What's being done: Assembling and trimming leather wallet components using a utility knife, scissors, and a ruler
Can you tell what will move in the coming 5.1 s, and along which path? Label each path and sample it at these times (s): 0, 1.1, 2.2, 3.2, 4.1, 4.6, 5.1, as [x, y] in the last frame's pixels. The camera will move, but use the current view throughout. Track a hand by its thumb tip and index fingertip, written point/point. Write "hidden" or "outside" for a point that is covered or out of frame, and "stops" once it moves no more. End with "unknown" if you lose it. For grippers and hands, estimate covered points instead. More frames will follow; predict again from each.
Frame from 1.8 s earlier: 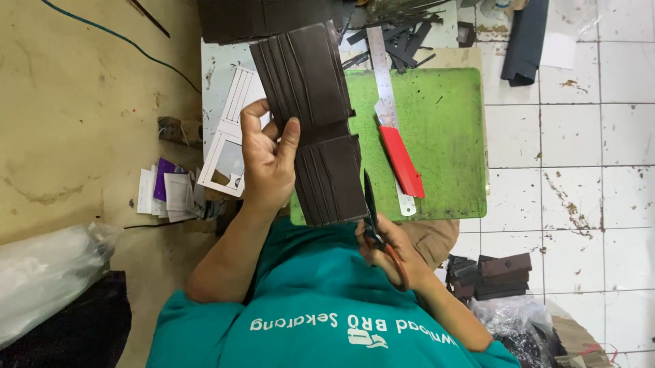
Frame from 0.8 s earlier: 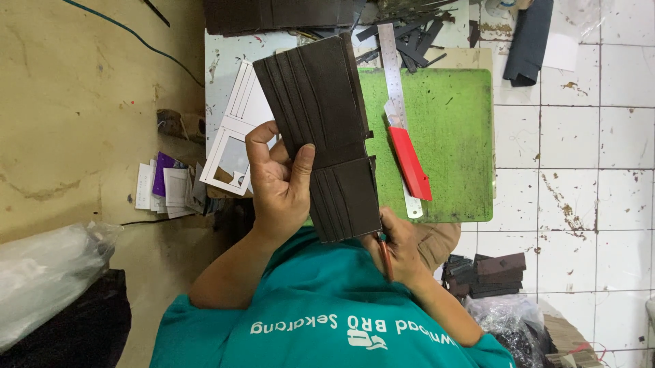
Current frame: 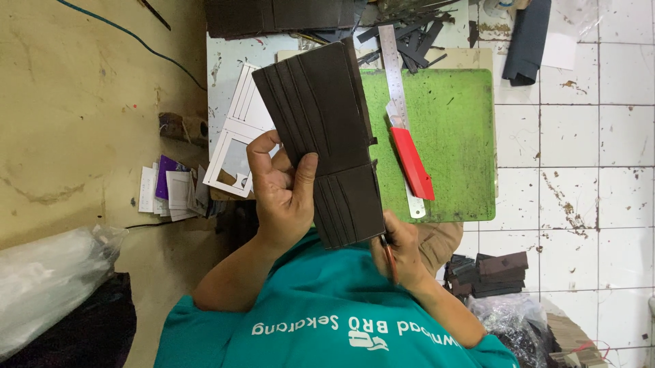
dark brown leather wallet: [324, 149] [337, 162] [314, 145] [334, 156] [336, 155] [349, 171] [350, 174]
scissors with brown handles: [385, 240] [400, 186] [438, 55] [386, 176] [398, 200] [388, 218] [387, 216]
left hand: [309, 155]/[284, 132] [318, 160]/[302, 136] [298, 143]/[287, 135] [328, 156]/[322, 140] [355, 160]/[346, 142] [371, 175]/[363, 157] [371, 177]/[364, 160]
right hand: [372, 227]/[368, 236] [376, 183]/[374, 172] [433, 56]/[438, 33] [361, 171]/[365, 164] [394, 208]/[374, 193] [377, 228]/[364, 197] [374, 219]/[360, 194]

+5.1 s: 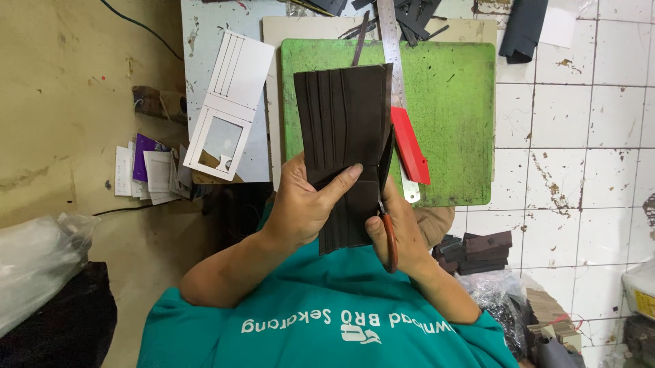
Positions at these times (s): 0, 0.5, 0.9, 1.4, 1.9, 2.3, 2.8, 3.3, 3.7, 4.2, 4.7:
dark brown leather wallet: [343, 160] [342, 159] [341, 158] [342, 157] [341, 156] [343, 156] [343, 158] [347, 164] [353, 173] [362, 178] [366, 183]
scissors with brown handles: [383, 206] [381, 204] [381, 202] [383, 201] [384, 200] [385, 200] [386, 200] [388, 197] [394, 190] [405, 184] [410, 175]
left hand: [366, 164]/[359, 145] [362, 163]/[356, 145] [365, 163]/[357, 144] [367, 164]/[358, 142] [367, 164]/[359, 142] [367, 166]/[360, 141] [369, 168]/[360, 142] [372, 171]/[366, 147] [381, 177]/[374, 152] [390, 183]/[385, 159] [392, 191]/[387, 167]
right hand: [369, 211]/[354, 181] [377, 209]/[353, 179] [377, 208]/[348, 182] [382, 212]/[353, 191] [380, 216]/[358, 199] [386, 218]/[359, 201] [381, 216]/[362, 203] [386, 213]/[361, 193] [398, 205]/[362, 182] [412, 197]/[367, 177] [420, 187]/[372, 157]

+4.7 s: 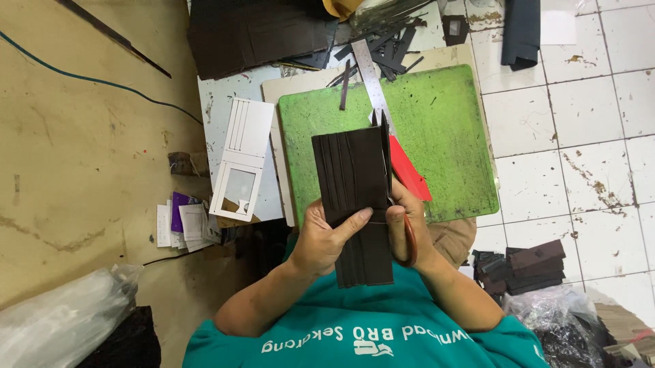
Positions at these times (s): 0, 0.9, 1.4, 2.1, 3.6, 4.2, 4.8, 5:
dark brown leather wallet: [356, 206] [358, 211] [350, 212] [337, 221] [328, 223] [324, 222] stops
scissors with brown handles: [391, 194] [394, 184] [397, 179] [388, 198] [387, 199] [390, 204] stops
left hand: [380, 210]/[373, 190] [383, 215]/[379, 197] [363, 221]/[362, 199] [343, 238]/[348, 208] [332, 239]/[340, 209] [320, 243]/[331, 215] stops
right hand: [396, 203]/[359, 183] [398, 191]/[358, 177] [409, 194]/[373, 186] [390, 218]/[372, 167] [386, 224]/[372, 208] [393, 241]/[372, 209] [390, 245]/[376, 214] [391, 241]/[380, 216]

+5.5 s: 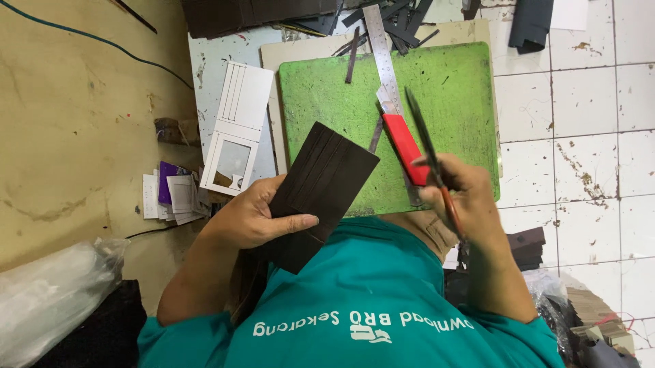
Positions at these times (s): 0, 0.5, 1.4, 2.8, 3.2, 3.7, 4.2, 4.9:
dark brown leather wallet: [315, 199] [284, 136] [293, 161] [294, 165] stops
scissors with brown handles: [437, 174] [460, 121] [452, 120] stops
red utility knife: [403, 143] [403, 143] [414, 160] [441, 227] [449, 241] [449, 252] [464, 199] [413, 236]
steel ruler: [390, 99] [390, 99] [397, 110] [414, 145] [426, 155] [422, 166] [415, 142] [380, 162]
thin leather strip: [352, 55] [352, 55] [352, 55] [403, 105] [386, 88] [362, 63] hidden hidden
thin leather strip: [376, 136] [376, 136] [376, 136] [394, 129] hidden hidden hidden hidden
left hand: [317, 220]/[330, 189] [280, 142]/[266, 121] [363, 157]/[341, 97] [366, 108]/[362, 125] [379, 47]/[383, 49] [345, 88]/[341, 93] [295, 221]/[289, 201] [301, 166]/[291, 147]
right hand: [417, 191]/[418, 169] [451, 138]/[465, 109] [410, 177]/[436, 167] [423, 241]/[441, 206] [429, 250]/[450, 217] [429, 258]/[447, 228] [433, 209]/[435, 192] [394, 247]/[409, 215]

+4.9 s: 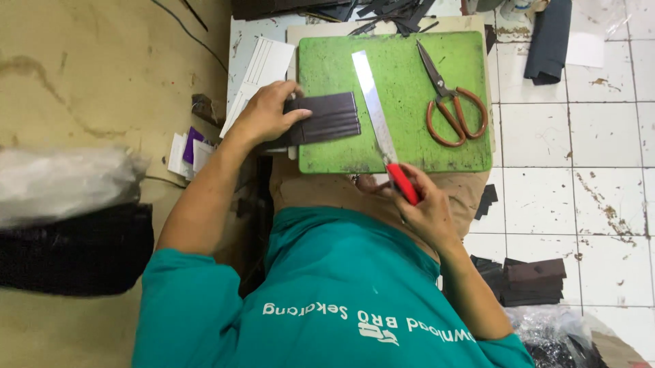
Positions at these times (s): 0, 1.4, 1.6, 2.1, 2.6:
red utility knife: [399, 179] [357, 181] [356, 181] [353, 184] [350, 173]
steel ruler: [374, 110] [332, 100] stops
left hand: [307, 117]/[300, 100] [339, 120]/[331, 87] stops
right hand: [383, 195]/[398, 165] [364, 186]/[364, 155] [365, 186]/[365, 154] [362, 191]/[364, 158] [358, 181]/[363, 151]

